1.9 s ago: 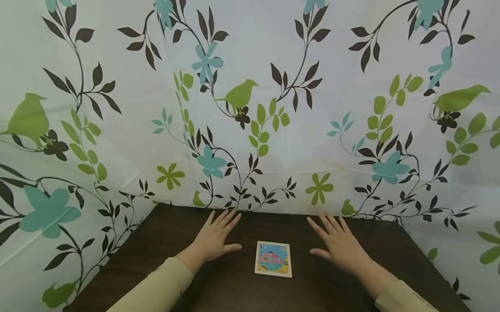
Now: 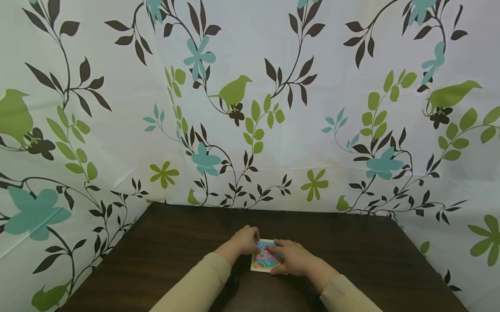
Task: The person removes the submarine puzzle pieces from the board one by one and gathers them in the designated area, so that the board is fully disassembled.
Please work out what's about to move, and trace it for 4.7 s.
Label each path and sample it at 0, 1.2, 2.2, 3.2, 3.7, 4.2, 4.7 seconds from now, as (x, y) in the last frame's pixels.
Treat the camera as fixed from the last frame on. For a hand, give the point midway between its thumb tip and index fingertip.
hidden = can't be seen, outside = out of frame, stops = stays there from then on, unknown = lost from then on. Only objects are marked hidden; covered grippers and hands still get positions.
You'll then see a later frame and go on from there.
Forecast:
light blue corner puzzle piece: (260, 245) (253, 233) (197, 237) stops
left hand: (257, 251) (249, 233) (190, 236) (252, 240) (265, 250) stops

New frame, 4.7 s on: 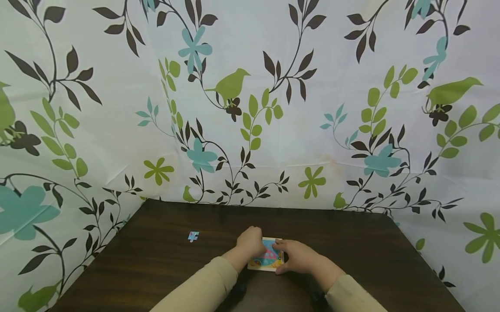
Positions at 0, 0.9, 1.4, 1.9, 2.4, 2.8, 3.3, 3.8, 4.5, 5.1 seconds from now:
blue edge puzzle piece with two tabs: (266, 244) (266, 244) (266, 243) (267, 240) (248, 232) (225, 231) (215, 236) stops
left hand: (261, 251) (260, 251) (259, 249) (261, 241) (242, 230) (218, 230) (204, 237) (205, 237) (263, 245) (266, 249)

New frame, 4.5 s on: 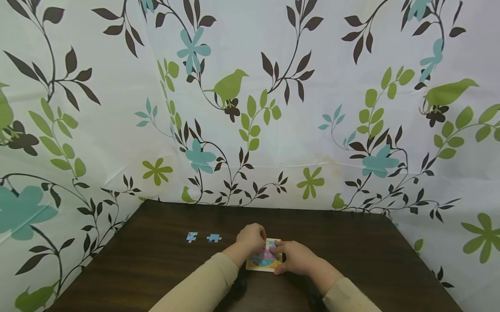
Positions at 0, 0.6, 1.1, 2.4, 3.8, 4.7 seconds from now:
sky blue notched corner puzzle piece: (273, 244) (273, 244) (273, 244) (273, 246) (265, 236) (235, 239)
left hand: (262, 246) (265, 249) (266, 251) (265, 248) (259, 237) (227, 240)

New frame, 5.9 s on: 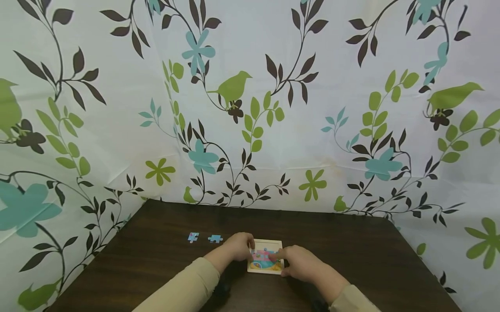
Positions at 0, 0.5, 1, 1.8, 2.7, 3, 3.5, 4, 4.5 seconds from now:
pale pink edge puzzle piece: (255, 255) (256, 254) (256, 254) (254, 246) (193, 254) (186, 258) stops
left hand: (250, 259) (251, 259) (251, 257) (246, 246) (185, 251) (176, 256) (174, 255) (227, 247) (263, 257)

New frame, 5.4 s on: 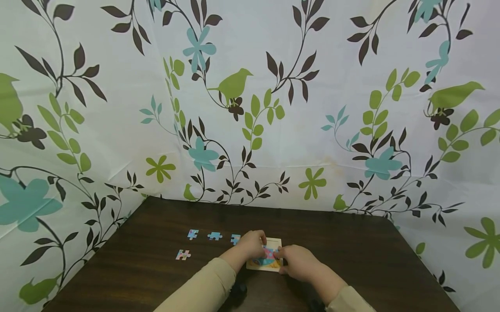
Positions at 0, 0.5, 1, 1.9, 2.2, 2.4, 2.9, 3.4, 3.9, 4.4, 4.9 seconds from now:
bright pink center puzzle piece: (266, 253) (267, 252) (266, 249) (248, 247) (227, 248) (213, 249) (207, 256) stops
left hand: (263, 255) (264, 254) (264, 252) (246, 242) (223, 244) (208, 247) (201, 254) (200, 254) (236, 243) (270, 257) (270, 258)

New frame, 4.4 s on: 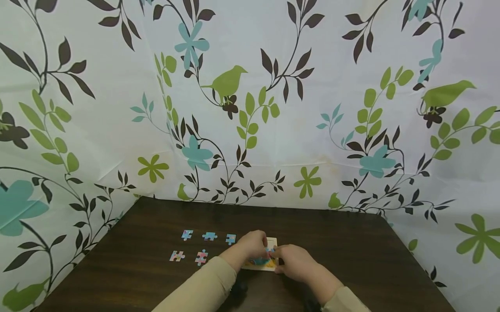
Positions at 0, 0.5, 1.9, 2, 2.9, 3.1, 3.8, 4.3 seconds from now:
pink, blue and yellow puzzle piece: (270, 253) (269, 253) (269, 252) (268, 251) (221, 254) (223, 260) (227, 262) (228, 264)
left hand: (265, 257) (265, 258) (264, 252) (264, 249) (213, 254) (216, 260) (219, 263) (241, 257)
right hand: (270, 269) (273, 274) (270, 285) (270, 285) (273, 294) stops

